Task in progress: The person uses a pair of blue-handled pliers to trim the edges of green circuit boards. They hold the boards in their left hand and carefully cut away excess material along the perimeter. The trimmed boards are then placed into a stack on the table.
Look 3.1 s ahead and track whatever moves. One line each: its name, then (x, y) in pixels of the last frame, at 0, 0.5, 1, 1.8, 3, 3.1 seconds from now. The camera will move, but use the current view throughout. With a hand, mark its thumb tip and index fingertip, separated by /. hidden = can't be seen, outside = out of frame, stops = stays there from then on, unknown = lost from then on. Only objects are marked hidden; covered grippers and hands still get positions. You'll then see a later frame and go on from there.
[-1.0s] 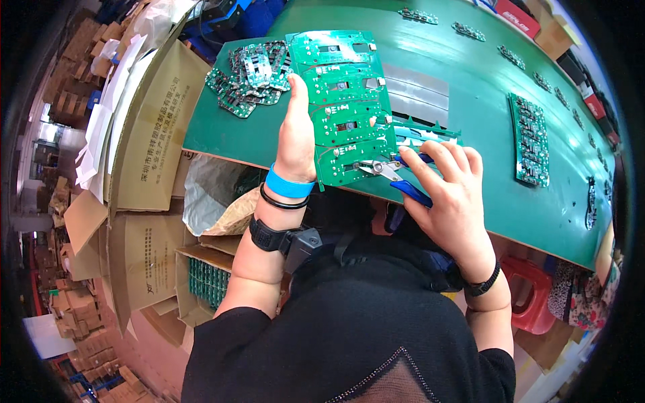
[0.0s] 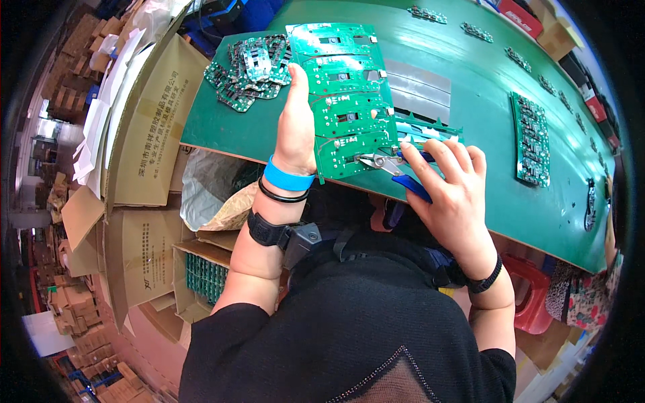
green circuit board panel: (341, 101) (332, 111) (345, 136) (382, 162) (424, 67) (425, 69)
blue-handled pliers: (397, 168) (440, 144) (438, 142) (490, 178) stops
left hand: (288, 64)/(356, 58) (277, 77)/(343, 66) (296, 101)/(360, 87) (328, 112)/(395, 119) (413, 64)/(423, 47) (414, 66)/(425, 48)
right hand: (415, 192)/(408, 148) (442, 164)/(452, 127) (433, 162)/(446, 118) (418, 161)/(417, 152) (409, 138)/(413, 135) (409, 137)/(414, 135)

